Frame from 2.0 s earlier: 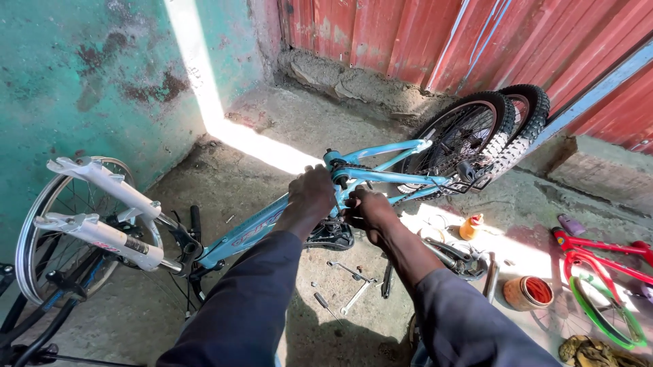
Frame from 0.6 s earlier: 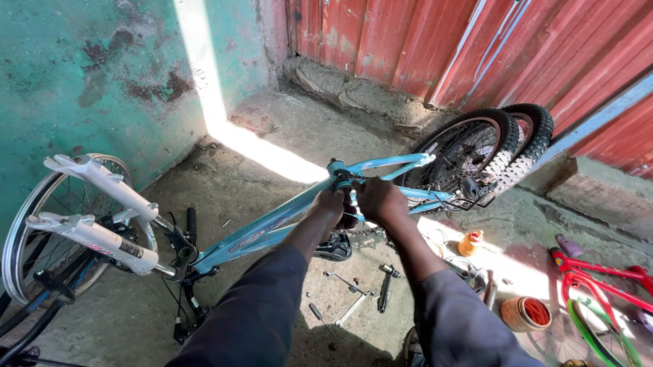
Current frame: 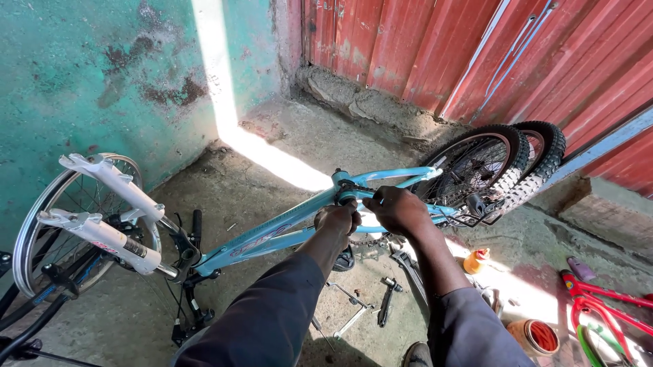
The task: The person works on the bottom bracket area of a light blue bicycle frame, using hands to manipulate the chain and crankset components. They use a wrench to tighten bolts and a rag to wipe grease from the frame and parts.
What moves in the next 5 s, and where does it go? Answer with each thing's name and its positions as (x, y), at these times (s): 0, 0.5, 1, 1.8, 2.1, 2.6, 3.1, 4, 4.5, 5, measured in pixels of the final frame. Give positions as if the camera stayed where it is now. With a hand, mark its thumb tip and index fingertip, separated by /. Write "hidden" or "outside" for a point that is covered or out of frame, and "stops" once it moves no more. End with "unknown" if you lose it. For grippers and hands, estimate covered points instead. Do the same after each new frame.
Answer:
light blue bicycle frame: (306, 209) (324, 200) (332, 207) (329, 201) (331, 209) (315, 213) (305, 219) (305, 219) (312, 192) (311, 211)
left hand: (351, 202)/(357, 217) (322, 175)/(319, 175) (347, 165)/(344, 168) (365, 213)/(336, 177) (360, 220)/(336, 186) (318, 194)/(326, 191) (296, 234)/(295, 227) (287, 234)/(284, 226) (309, 206)/(295, 212) (332, 229)/(325, 231)
right hand: (370, 202)/(375, 203) (341, 205)/(351, 213) (359, 202)/(343, 216) (363, 340)/(366, 341) (378, 326)/(388, 335) (329, 345)/(333, 345) (354, 257)/(353, 268) (359, 260)/(359, 261) (349, 259)/(335, 256) (356, 228)/(362, 235)

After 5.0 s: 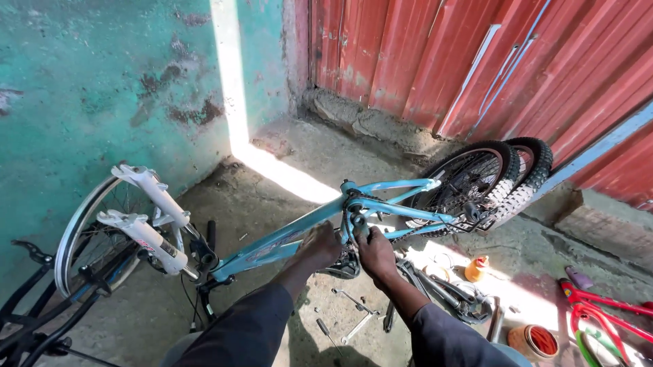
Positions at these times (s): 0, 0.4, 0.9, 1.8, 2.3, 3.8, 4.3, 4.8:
light blue bicycle frame: (316, 216) (319, 217) (314, 214) (337, 212) (334, 215) (308, 233) (323, 210) (326, 202)
black crank arm: (360, 229) (354, 224) (363, 219) (360, 222) (364, 222) (348, 224) (359, 218) (354, 219)
left hand: (336, 231)/(330, 234) (348, 230)/(343, 224) (359, 222)/(351, 214) (360, 212)/(343, 185) (365, 230)/(343, 183) (272, 179)/(270, 176) (331, 200)/(322, 194) (337, 202)/(328, 196)
right hand: (358, 228)/(364, 236) (355, 238)/(362, 230) (369, 217)/(369, 226) (363, 233)/(373, 224) (364, 229)/(373, 226) (376, 205)/(348, 207) (358, 225)/(368, 215) (355, 226)/(359, 222)

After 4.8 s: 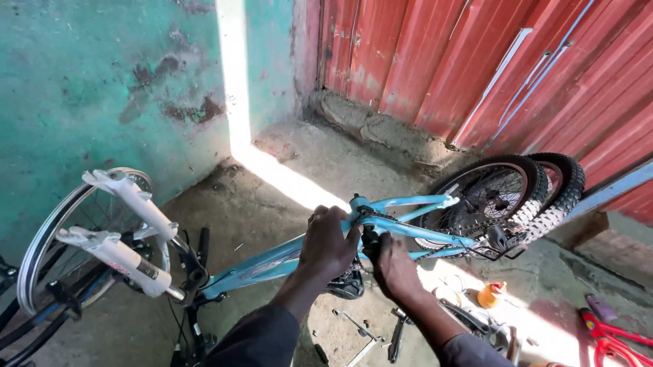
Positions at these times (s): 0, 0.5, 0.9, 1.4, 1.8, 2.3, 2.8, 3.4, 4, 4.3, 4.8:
light blue bicycle frame: (342, 226) (331, 241) stops
black crank arm: (370, 243) (363, 242) (395, 241) (341, 254) (350, 255) (399, 234) (387, 246) (381, 249) (379, 248) (372, 229) (387, 226)
left hand: (355, 226)/(344, 218) (286, 192)/(295, 189) (292, 198)/(297, 211) (265, 195)/(272, 196) (318, 263)/(324, 266) (305, 238)/(310, 231) (287, 198)/(302, 202) (278, 194)/(295, 194) (288, 197)/(303, 193) (302, 200)/(316, 200) (302, 197)/(312, 198)
right hand: (371, 250)/(376, 245) (394, 231)/(342, 232) (423, 215)/(418, 220) (398, 234)/(342, 255) (354, 251)/(349, 263) (393, 242)/(385, 239) (378, 264)/(376, 259) (369, 267)/(370, 266) (371, 273)/(370, 268) (371, 240)/(359, 226) (384, 229)/(379, 223)

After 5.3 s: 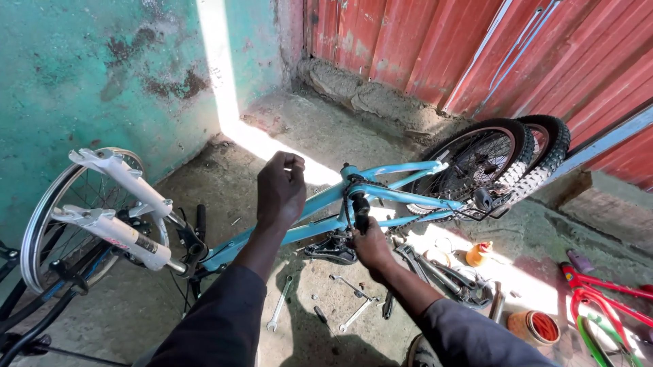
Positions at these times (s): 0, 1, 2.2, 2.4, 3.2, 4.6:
black crank arm: (361, 216) (362, 208) (372, 207) (361, 214) (349, 214) (337, 203)
left hand: (292, 164)/(300, 163) (280, 154)/(285, 157) (258, 145)/(270, 146) (262, 145)/(273, 148) (316, 211)/(316, 221) (274, 191)/(278, 201)
right hand: (349, 232)/(355, 228) (354, 216)/(354, 222) (383, 180)/(379, 186) (358, 209)/(347, 221) (329, 215)/(332, 222) (354, 198)/(335, 203)

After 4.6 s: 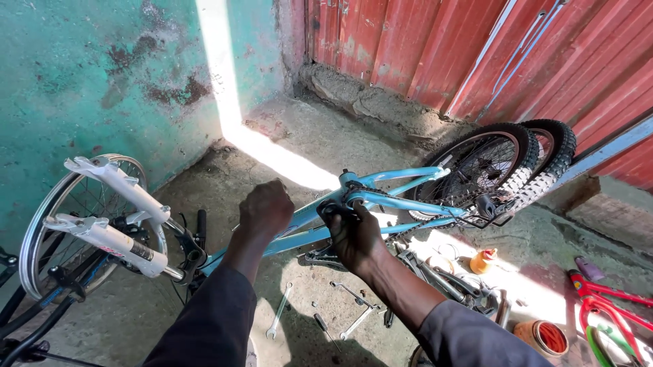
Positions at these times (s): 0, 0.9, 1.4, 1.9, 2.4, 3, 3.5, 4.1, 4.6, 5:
light blue bicycle frame: (308, 212) (313, 204) (311, 201) (312, 198) (309, 200) (310, 200) (308, 219) (299, 220) (264, 223) (282, 195)
black crank arm: (335, 210) (332, 336) stops
left hand: (276, 196)/(280, 206) (310, 217)/(293, 214) (314, 210)/(304, 213) (316, 213)/(302, 209) (317, 212)/(307, 208) (316, 214)/(306, 209) (182, 169)/(147, 167) (101, 172)/(59, 168) (109, 141)/(92, 141) (190, 143)/(185, 140)
right hand: (356, 204)/(337, 209) (347, 204)/(358, 214) (360, 201)/(349, 211) (361, 200)/(346, 211) (357, 200)/(342, 211) (358, 201)/(347, 209) (389, 193)/(403, 195) (390, 202)/(398, 206) (393, 203)/(406, 216) (392, 202)/(412, 222)

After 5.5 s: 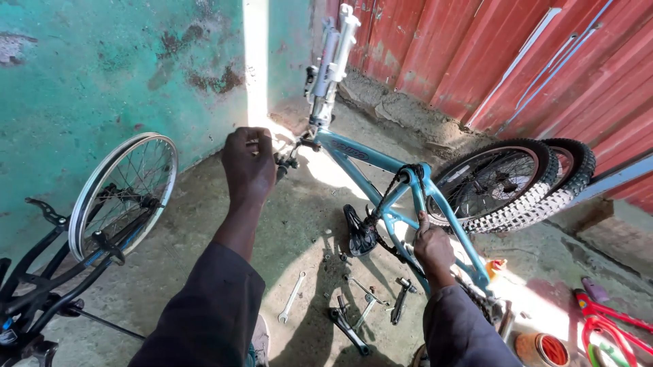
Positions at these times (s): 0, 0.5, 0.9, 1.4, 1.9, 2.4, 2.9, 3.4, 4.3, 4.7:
light blue bicycle frame: (383, 168) (399, 176) (395, 176) (391, 173) (390, 175) (387, 191) (371, 196) (369, 195) (373, 196) (380, 200)
left hand: (261, 136)/(262, 134) (285, 135)/(286, 136) (307, 142)/(305, 144) (336, 178)/(331, 177) (361, 206)/(347, 205) (361, 226)/(350, 235) (338, 224)/(321, 229) (330, 232)/(317, 229) (329, 231)/(322, 231) (344, 237)/(340, 241)
right hand: (422, 214)/(426, 239) (418, 221)/(403, 246) (385, 224)/(374, 243) (371, 227)/(371, 220) (415, 230)/(417, 243) (390, 253)/(382, 264) (365, 250)/(371, 264) (384, 190)/(390, 186) (380, 195)/(372, 213) (380, 219)/(375, 231)

